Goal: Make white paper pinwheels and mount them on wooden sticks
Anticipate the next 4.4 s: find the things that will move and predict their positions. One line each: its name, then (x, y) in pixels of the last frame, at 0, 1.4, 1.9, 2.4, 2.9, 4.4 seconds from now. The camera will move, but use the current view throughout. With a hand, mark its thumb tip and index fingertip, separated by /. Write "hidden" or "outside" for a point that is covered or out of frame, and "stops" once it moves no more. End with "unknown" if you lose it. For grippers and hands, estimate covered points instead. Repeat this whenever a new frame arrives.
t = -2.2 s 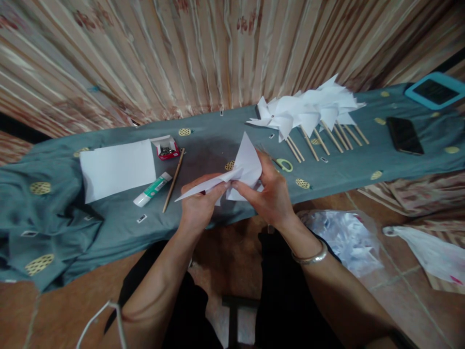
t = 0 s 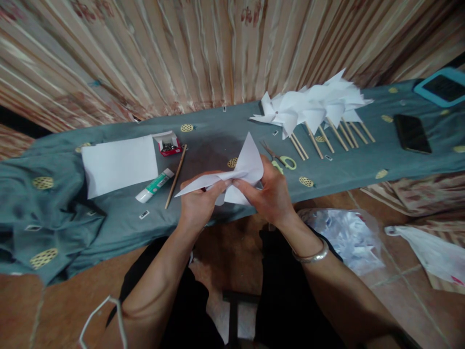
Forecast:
white paper pinwheel: (233, 175) (232, 177) (230, 179) (235, 195) (230, 204) (228, 200)
left hand: (230, 179)/(225, 178) (233, 182)/(227, 178) (231, 182)/(224, 182) (237, 204)/(233, 200) (229, 229)/(220, 210) (220, 217)/(223, 204)
right hand: (233, 181)/(241, 156) (234, 180)/(242, 158) (232, 182)/(240, 162) (237, 194)/(239, 178) (238, 199)/(235, 190) (232, 204)/(238, 185)

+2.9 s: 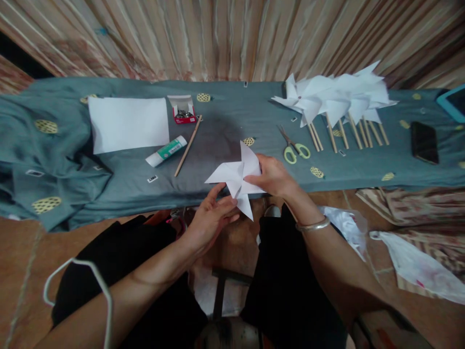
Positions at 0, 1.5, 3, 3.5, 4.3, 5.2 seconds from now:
white paper pinwheel: (240, 179) (248, 170) (239, 172) (232, 199) (237, 198) (237, 200)
left hand: (242, 199)/(230, 184) (242, 181)/(241, 173) (232, 176)/(232, 172) (241, 192)/(245, 180) (242, 206)/(253, 185) (246, 207)/(250, 192)
right hand: (248, 177)/(245, 168) (251, 173)/(257, 159) (238, 176)/(242, 162) (263, 201)/(255, 174) (276, 199)/(246, 186) (267, 199)/(245, 187)

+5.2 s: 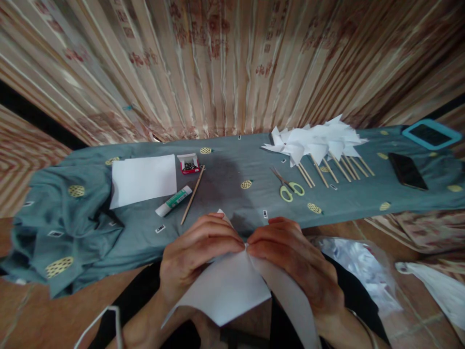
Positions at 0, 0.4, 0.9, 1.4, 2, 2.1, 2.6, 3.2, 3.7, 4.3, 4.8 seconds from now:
white paper pinwheel: (243, 268) (240, 267) (241, 269) (237, 269) (237, 268) (237, 268) (239, 268) (240, 222) stops
left hand: (252, 278)/(253, 256) (241, 268)/(251, 248) (240, 270)/(247, 251) (236, 268)/(242, 251) (236, 264)/(242, 253) (238, 266)/(244, 254) (242, 267)/(248, 254) (245, 228)/(238, 228) (243, 227)/(235, 228) (246, 228)/(240, 227) (245, 229)/(240, 228)
right hand: (269, 262)/(249, 255) (267, 267)/(247, 256) (265, 266)/(247, 257) (258, 267)/(244, 252) (255, 264)/(242, 251) (254, 263)/(243, 251) (255, 260)/(245, 251) (243, 226)/(244, 227) stops

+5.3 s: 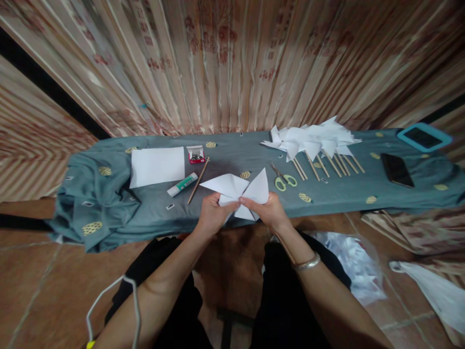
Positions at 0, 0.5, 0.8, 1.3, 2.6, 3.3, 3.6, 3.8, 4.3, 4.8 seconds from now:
white paper pinwheel: (239, 197) (247, 190) (256, 182) (272, 173) (253, 174) (254, 180) (261, 183) (261, 198) (264, 201) (266, 199)
wooden stick: (198, 180) (198, 180) (198, 180) (198, 180) (198, 180) (203, 172) (221, 164) (233, 183) (251, 189) (254, 190)
left hand: (244, 205)/(235, 200) (244, 202)/(238, 192) (233, 191)/(233, 192) (178, 161)/(180, 159) (210, 174)/(215, 173) (202, 172)/(208, 169) (224, 164)/(226, 160) (242, 175)/(240, 175) (255, 191)/(252, 192) (254, 193)/(250, 193)
right hand: (239, 200)/(241, 198) (250, 191)/(253, 187) (257, 183)/(262, 178) (272, 173)/(275, 167) (254, 174)/(257, 170) (255, 180)/(258, 173) (263, 185)/(263, 183) (268, 199)/(264, 195) (274, 203)/(265, 196) (276, 203)/(268, 192)

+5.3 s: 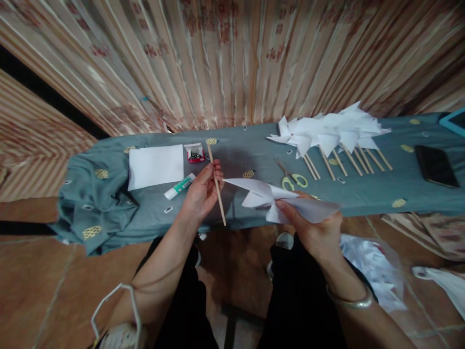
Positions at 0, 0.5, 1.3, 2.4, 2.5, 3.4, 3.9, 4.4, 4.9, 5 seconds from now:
white paper pinwheel: (274, 201) (268, 203) (258, 217) (265, 218) (265, 218) (263, 219) (265, 218) (266, 219) (266, 207) (265, 205)
wooden stick: (217, 183) (215, 167) (226, 197) (262, 202) (262, 202) (261, 205) (263, 205) (262, 206) (240, 225) (236, 229)
left hand: (214, 164)/(217, 162) (217, 169)/(214, 164) (229, 184)/(228, 173) (267, 210)/(264, 206) (266, 212)/(265, 208) (261, 214)/(263, 210) (260, 214)/(262, 208) (259, 216)/(262, 209) (261, 214)/(259, 213) (262, 214)/(259, 214)
right hand: (281, 202)/(279, 199) (274, 206)/(273, 203) (269, 218)/(258, 215) (277, 221)/(268, 208) (278, 221)/(269, 207) (274, 220)/(268, 210) (276, 222)/(271, 209) (276, 222)/(270, 209) (271, 209)/(271, 216) (269, 208)/(268, 213)

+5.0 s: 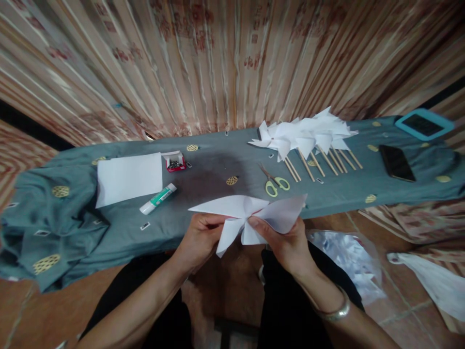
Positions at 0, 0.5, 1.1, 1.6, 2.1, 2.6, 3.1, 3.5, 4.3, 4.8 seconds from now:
white paper pinwheel: (246, 216) (238, 209) (227, 211) (219, 239) (223, 237) (224, 237) (225, 234) (223, 239) (223, 241) (225, 215)
wooden stick: (218, 245) (196, 268) (189, 277) (219, 216) (224, 217) (225, 218) (226, 220) (223, 223) (223, 224) (202, 262)
left hand: (244, 226)/(241, 226) (236, 224)/(234, 219) (230, 233)/(222, 223) (224, 226)/(224, 219) (227, 230)/(226, 224) (226, 231)/(227, 227) (226, 234)/(224, 225) (224, 232)/(223, 228) (224, 235)/(222, 228) (226, 232)/(225, 224)
right hand: (251, 219)/(250, 225) (239, 213)/(240, 212) (227, 213)/(230, 209) (233, 238)/(222, 230) (239, 232)/(227, 225) (238, 234)/(228, 225) (239, 232)/(228, 225) (237, 236)/(227, 227) (236, 237)/(226, 229) (226, 217)/(226, 215)

